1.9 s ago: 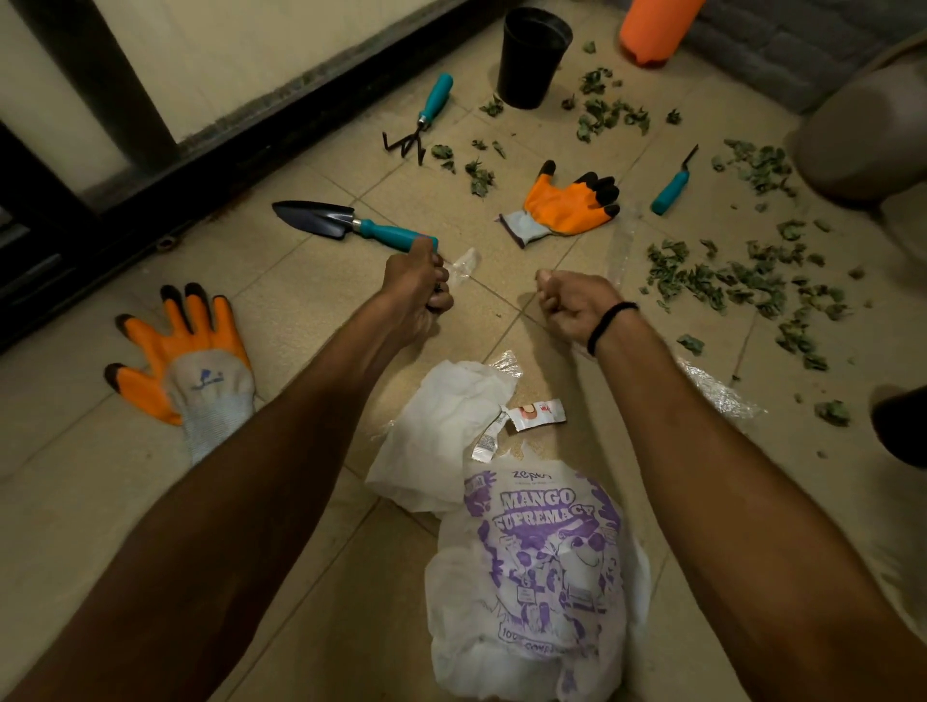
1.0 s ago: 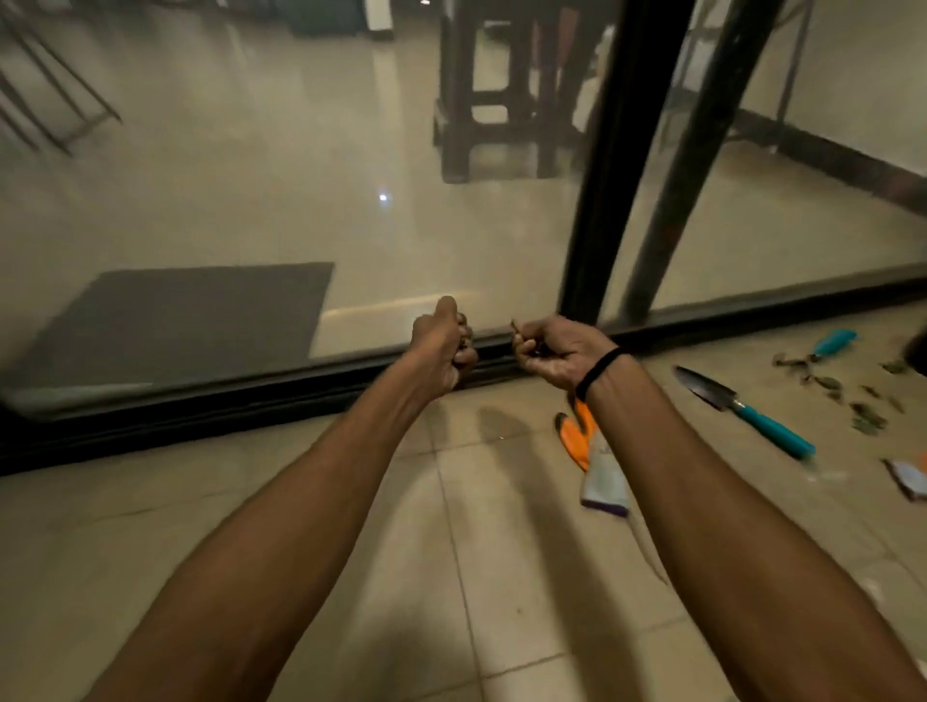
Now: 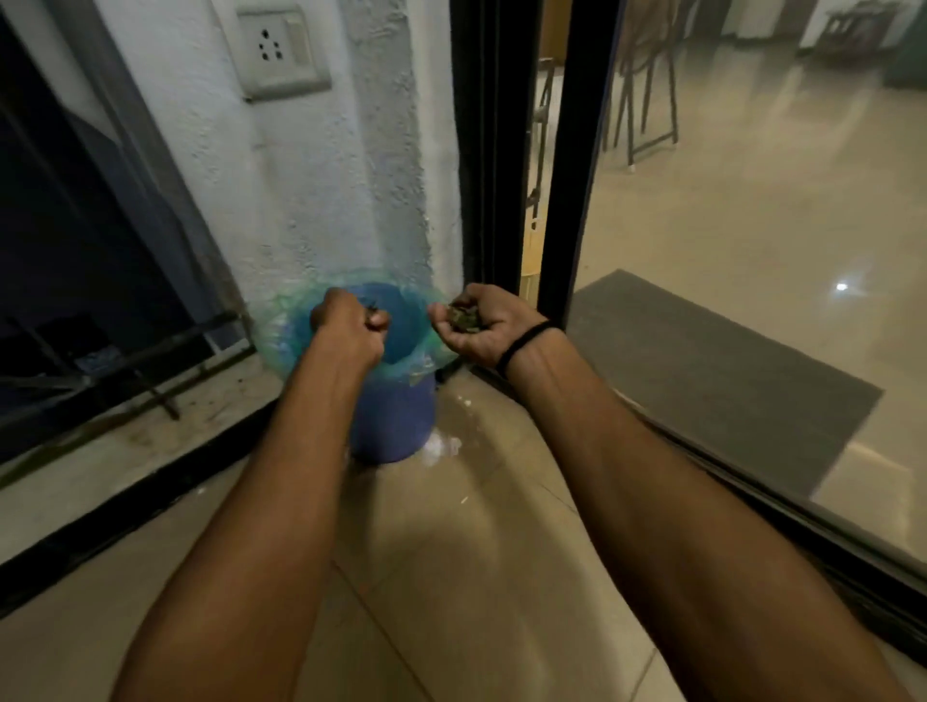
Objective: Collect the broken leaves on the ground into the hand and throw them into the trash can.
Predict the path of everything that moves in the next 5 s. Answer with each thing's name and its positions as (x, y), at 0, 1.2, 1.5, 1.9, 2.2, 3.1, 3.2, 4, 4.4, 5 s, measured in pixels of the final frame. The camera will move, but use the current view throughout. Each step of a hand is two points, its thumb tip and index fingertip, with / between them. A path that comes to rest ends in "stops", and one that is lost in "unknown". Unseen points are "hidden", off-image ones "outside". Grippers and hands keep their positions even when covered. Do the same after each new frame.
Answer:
left hand: (354, 312)/(366, 291) (478, 267)/(498, 271) (853, 284)/(903, 323) unknown
right hand: (453, 306)/(441, 304) (562, 283)/(556, 285) outside unknown

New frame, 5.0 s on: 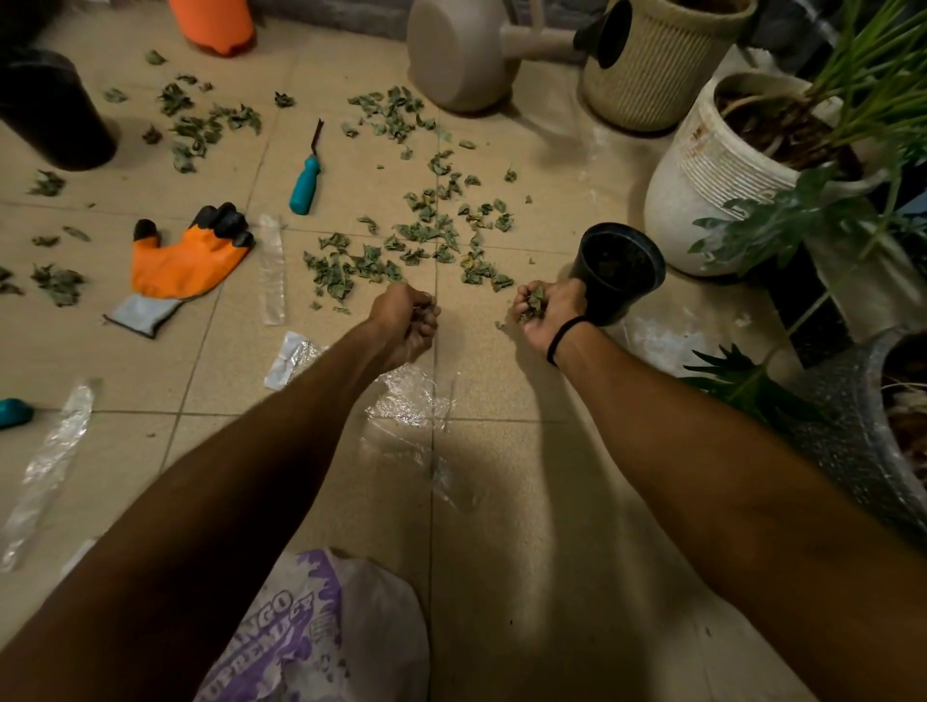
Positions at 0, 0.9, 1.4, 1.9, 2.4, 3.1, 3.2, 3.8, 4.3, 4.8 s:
bunch of broken green leaves: (535, 302) hidden hidden (532, 279) hidden hidden hidden hidden hidden (535, 326)
left hand: (424, 311)/(430, 306) (485, 278)/(454, 255) (444, 253)/(435, 259) (498, 267)/(471, 264) (446, 274)/(447, 284) (448, 253)/(458, 276) (448, 252)/(464, 274) (449, 267)/(443, 258) (462, 261)/(457, 269) (448, 305)/(455, 293)
right hand: (544, 300)/(533, 289) (533, 300)/(532, 298) (515, 280)/(523, 284) (546, 278)/(530, 283) (528, 287)/(522, 278) (530, 299)/(524, 302) (541, 304)/(530, 302) (526, 295)/(528, 306) (534, 325)/(527, 312) (531, 322)/(529, 317)

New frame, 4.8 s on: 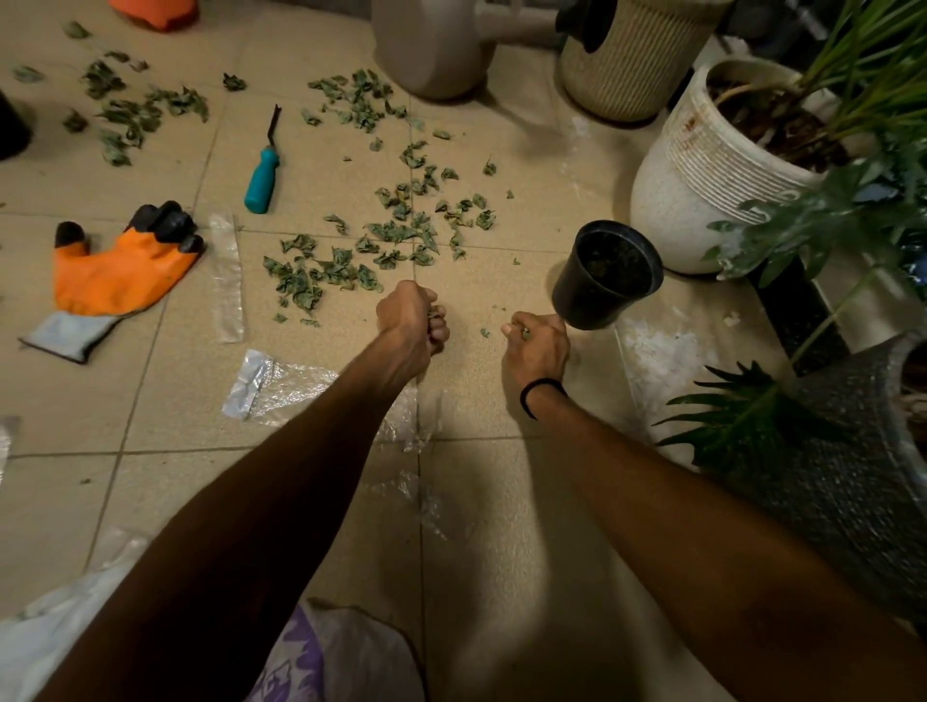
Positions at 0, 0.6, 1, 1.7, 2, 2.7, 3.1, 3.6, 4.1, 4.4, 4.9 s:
bunch of broken green leaves: (310, 276) (310, 276) (310, 276) (310, 276) (310, 276) (310, 276) (310, 276) (310, 276) (309, 256) (297, 263) (249, 274)
bunch of broken green leaves: (524, 333) (529, 321) hidden hidden hidden (467, 276) (441, 267) (386, 262) (409, 281) (400, 282) (392, 271)
left hand: (430, 314)/(437, 301) (490, 331)/(482, 330) (426, 289)/(428, 289) (421, 318)/(423, 321) (395, 289)/(405, 306) (377, 277)/(390, 278) (261, 220)/(291, 261) (289, 252)/(279, 263) (337, 260)/(326, 263) (284, 247)/(299, 259) (254, 251)/(264, 260)
right hand: (519, 328)/(516, 322) (519, 318)/(514, 315) (501, 308)/(496, 309) (516, 288)/(503, 288) (512, 266)/(513, 256) (461, 244)/(458, 256) (449, 213)/(432, 247) (370, 267)/(381, 268) (399, 282)/(405, 278) (408, 281)/(401, 269) (389, 227)/(383, 250)

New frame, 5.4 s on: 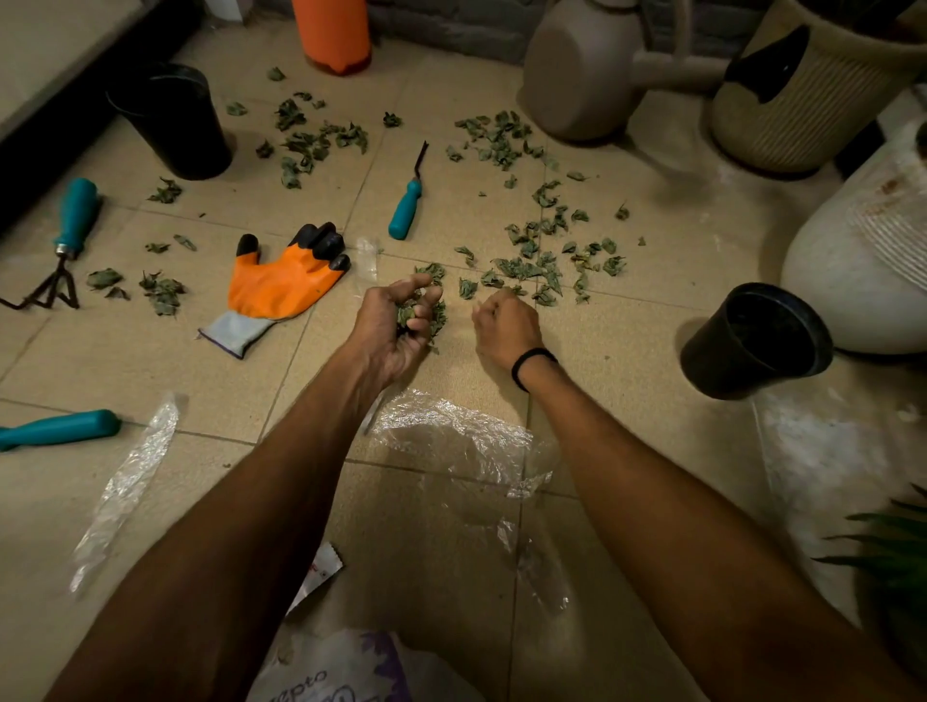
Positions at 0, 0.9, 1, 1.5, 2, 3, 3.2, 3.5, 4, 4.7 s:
bunch of broken green leaves: (410, 311) hidden hidden hidden hidden (427, 310) (423, 307) (416, 308) (404, 311) (388, 314)
left hand: (417, 290)/(427, 283) (516, 322)/(510, 324) (506, 318)/(503, 320) (481, 308)/(491, 307) (428, 247)/(439, 293) (433, 306)/(413, 295) (411, 281)/(413, 306) (400, 261)/(391, 292) (429, 297)/(415, 291) (376, 295)/(393, 301)
right hand: (481, 307)/(484, 316) (535, 321)/(540, 320) (522, 327)/(531, 328) (542, 319)/(534, 321) (565, 303)/(556, 301) (489, 316)/(494, 327) (508, 304)/(499, 320) (462, 332)/(486, 327) (499, 318)/(501, 326) (500, 304)/(488, 312)

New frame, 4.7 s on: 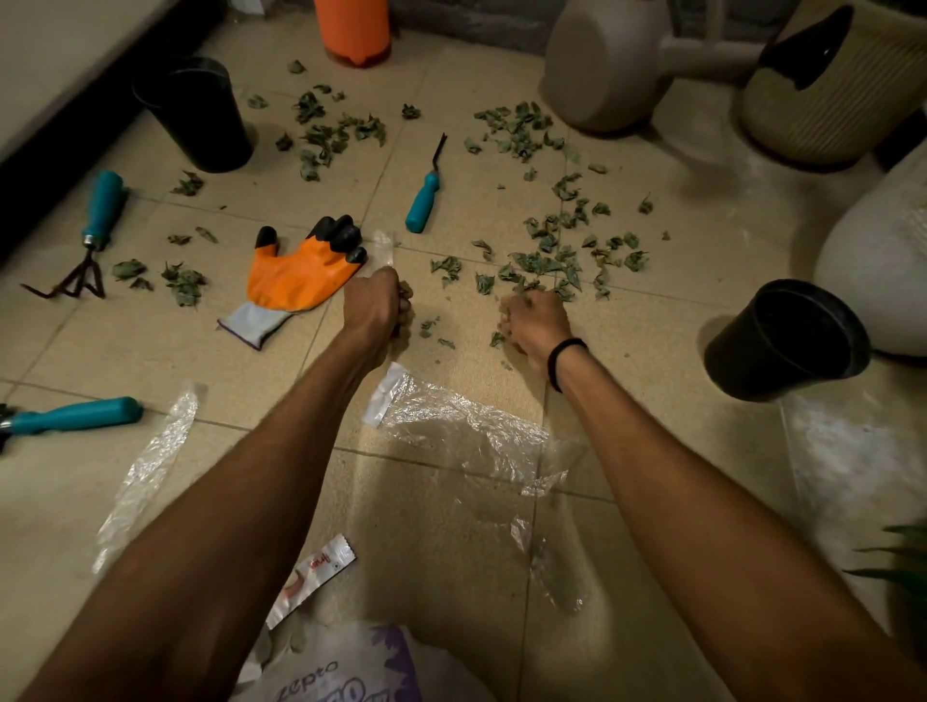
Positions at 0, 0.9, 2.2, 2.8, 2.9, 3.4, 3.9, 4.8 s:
bunch of broken green leaves: (403, 307) hidden (426, 336) (422, 321) hidden hidden hidden hidden
bunch of broken green leaves: (503, 333) hidden hidden hidden hidden hidden (470, 316) hidden
left hand: (392, 288)/(408, 294) (444, 328)/(437, 325) (437, 349)/(427, 346) (425, 320)/(420, 324) (448, 325)/(434, 334) (439, 315)/(437, 312) (379, 263)/(372, 278) unknown
right hand: (516, 299)/(505, 307) (506, 305)/(499, 311) (495, 347)/(494, 354) (506, 330)/(510, 338) (494, 334)/(509, 350) (488, 356)/(482, 340) (444, 293)/(452, 283) unknown

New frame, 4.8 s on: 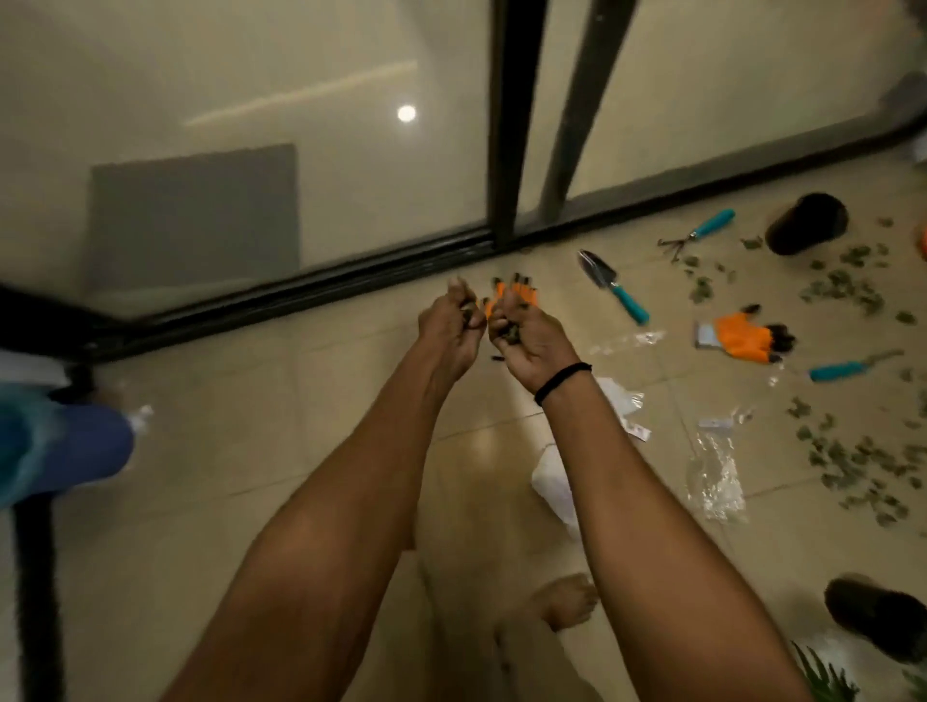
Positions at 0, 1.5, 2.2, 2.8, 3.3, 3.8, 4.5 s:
bunch of broken green leaves: (468, 311) outside hidden hidden hidden hidden hidden
bunch of broken green leaves: (508, 331) outside hidden hidden hidden hidden hidden
left hand: (447, 282)/(456, 296) outside (223, 342)/(272, 355) (738, 378)/(754, 417) (876, 421)/(865, 452) (892, 473)/(862, 443) (816, 457)/(812, 427)
right hand: (488, 299)/(490, 302) outside (294, 345)/(296, 342) (794, 464)/(800, 467) (903, 509)/(898, 507) (906, 523)/(893, 523) (845, 495)/(847, 497)

